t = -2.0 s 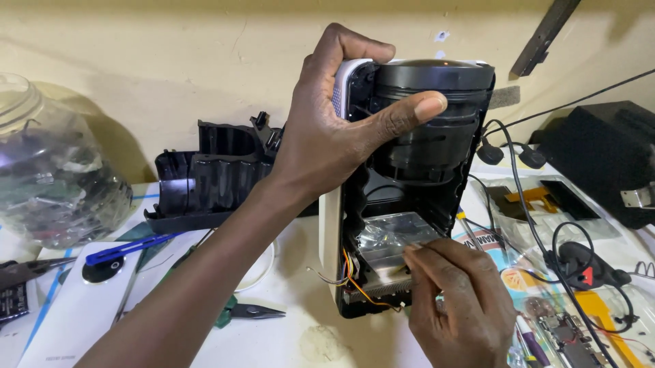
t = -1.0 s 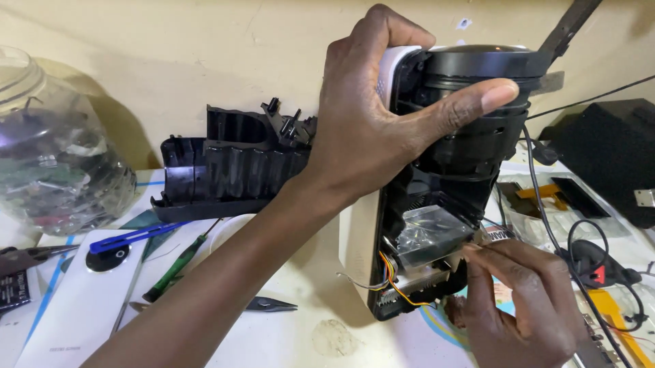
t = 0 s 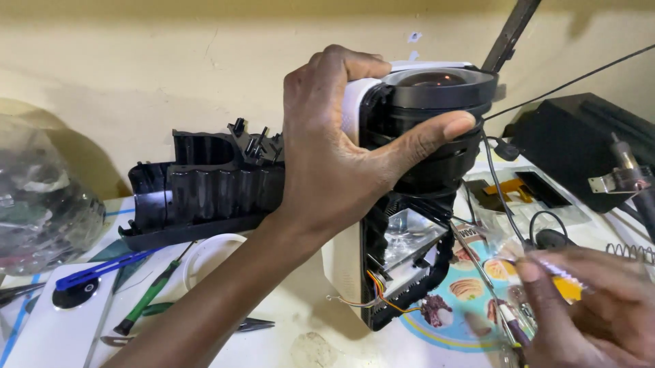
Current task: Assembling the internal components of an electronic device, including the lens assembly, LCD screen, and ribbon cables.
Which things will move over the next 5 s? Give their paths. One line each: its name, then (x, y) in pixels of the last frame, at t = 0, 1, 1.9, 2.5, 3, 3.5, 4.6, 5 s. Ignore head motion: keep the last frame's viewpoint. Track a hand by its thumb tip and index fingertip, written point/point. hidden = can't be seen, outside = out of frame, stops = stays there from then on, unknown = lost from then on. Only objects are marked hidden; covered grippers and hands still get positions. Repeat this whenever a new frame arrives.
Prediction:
open projector body with lens: (409, 199) (423, 196) (417, 199) stops
clear rectangular plate: (501, 241) (456, 245) (422, 251) (420, 249) stops
right hand: (526, 254)/(540, 243) (472, 276)/(476, 258) (453, 274)/(461, 258) (453, 272)/(461, 259) (443, 277)/(439, 260) (436, 272)/(436, 262) (432, 276)/(438, 262) (434, 272)/(442, 256)

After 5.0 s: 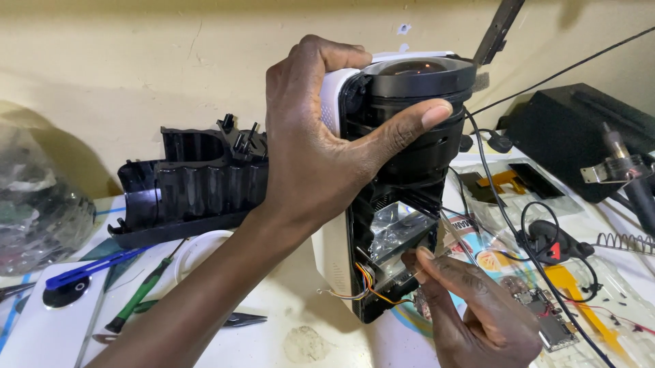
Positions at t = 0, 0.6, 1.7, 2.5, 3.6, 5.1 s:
left hand: (432, 113)/(365, 71) (431, 111)/(362, 72) (430, 117)/(361, 80) (436, 114)/(364, 71) (442, 113)/(373, 69) (447, 121)/(372, 73)
right hand: (420, 264)/(428, 248) (417, 265)/(425, 251) (430, 264)/(421, 248) (410, 265)/(423, 241) (449, 235)/(458, 217) (395, 272)/(443, 221)

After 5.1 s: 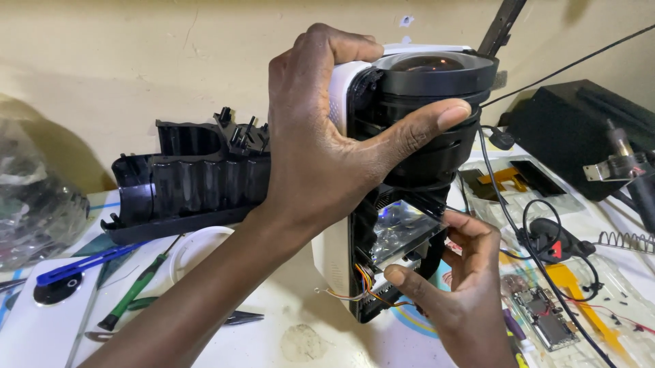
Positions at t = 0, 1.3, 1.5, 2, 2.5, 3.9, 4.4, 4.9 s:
open projector body with lens: (402, 189) (413, 184) (411, 181) (379, 197) (400, 219) (460, 201) (445, 227) (441, 238)
clear rectangular plate: (403, 231) (394, 226) (389, 225) (390, 236) (403, 260) (472, 240) (457, 271) (449, 285)
left hand: (451, 114)/(372, 63) (426, 89)/(369, 56) (415, 80)/(366, 54) (334, 48)/(334, 79) (357, 65)/(362, 76) (461, 88)/(426, 85) (456, 101)/(429, 93) (447, 102)/(425, 93)
right hand: (394, 270)/(443, 219) (428, 235)/(442, 212) (427, 237)/(448, 209) (440, 258)/(443, 241) (431, 272)/(444, 207) unknown

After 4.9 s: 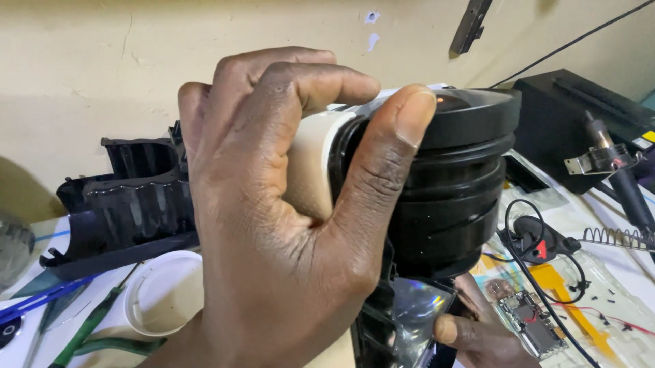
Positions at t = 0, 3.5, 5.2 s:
open projector body with lens: (407, 261) (375, 247) (364, 241)
clear rectangular plate: (418, 315) (367, 302) (360, 270)
left hand: (367, 131)/(355, 112) (327, 100)/(333, 80) (330, 126)/(315, 126)

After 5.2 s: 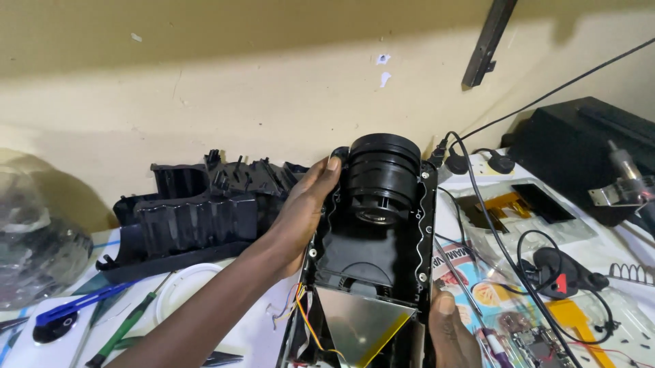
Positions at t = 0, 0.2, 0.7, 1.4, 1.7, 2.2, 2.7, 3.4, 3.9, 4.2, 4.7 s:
open projector body with lens: (368, 266) (367, 266) (362, 274) (359, 281) (358, 281) (355, 290) (346, 304) (352, 294) (356, 285) (354, 294) (354, 294)
clear rectangular plate: (363, 293) (361, 291) (355, 296) stops
LCD screen with orange ribbon cable: (536, 202) (536, 202) (536, 202) (536, 202) (536, 202) (536, 202) (536, 202) (536, 202) (525, 194) (541, 196) (550, 199)
left hand: (335, 161)/(328, 158) (333, 167)/(329, 162) (353, 181)/(341, 175) (365, 191)/(347, 186) (365, 194)/(342, 191) (338, 194)/(344, 195) (320, 211)/(332, 202) (332, 215)/(344, 209) (333, 205)/(348, 208) stops
right hand: (457, 292)/(454, 270) (447, 288)/(441, 271) (424, 311)/(418, 289) (413, 301)/(415, 288) (418, 294)/(413, 280) (443, 279)/(427, 278) (423, 283)/(424, 278) (591, 208)/(592, 206) (520, 206)/(526, 187) (558, 185)/(551, 190) (588, 179)/(583, 186)

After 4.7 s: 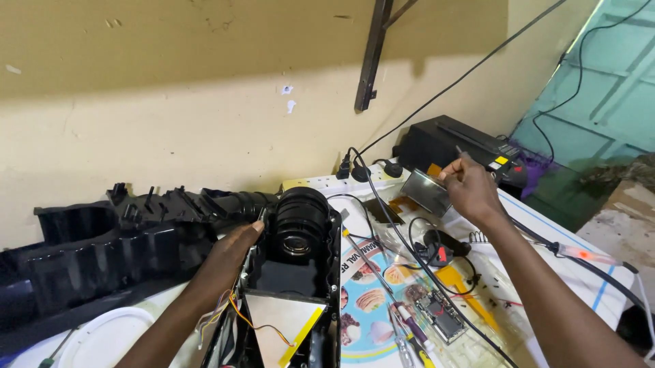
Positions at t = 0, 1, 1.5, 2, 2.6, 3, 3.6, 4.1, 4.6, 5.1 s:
LCD screen with orange ribbon cable: (426, 192) (418, 202) stops
clear Fresnel lens plate: (394, 236) (394, 236) (394, 236) (396, 220) (399, 201) (386, 209) (379, 210) (431, 182) (330, 238) (311, 261)
left hand: (258, 224)/(270, 221) (258, 225)/(269, 221) (258, 226)/(266, 222) (257, 225)/(267, 223) (259, 230)/(270, 226) (256, 230)/(268, 226) (257, 225)/(267, 227) (253, 227)/(266, 229) (249, 214)/(254, 202) (285, 237)/(296, 235)
right hand: (445, 175)/(443, 180) (426, 222)/(423, 213) (389, 235)/(401, 222) (366, 242)/(390, 213) (402, 206)/(418, 180) (391, 219)/(396, 208) (378, 215)/(388, 196) (419, 192)/(437, 179) (357, 248)/(354, 244) (336, 265)/(332, 247)

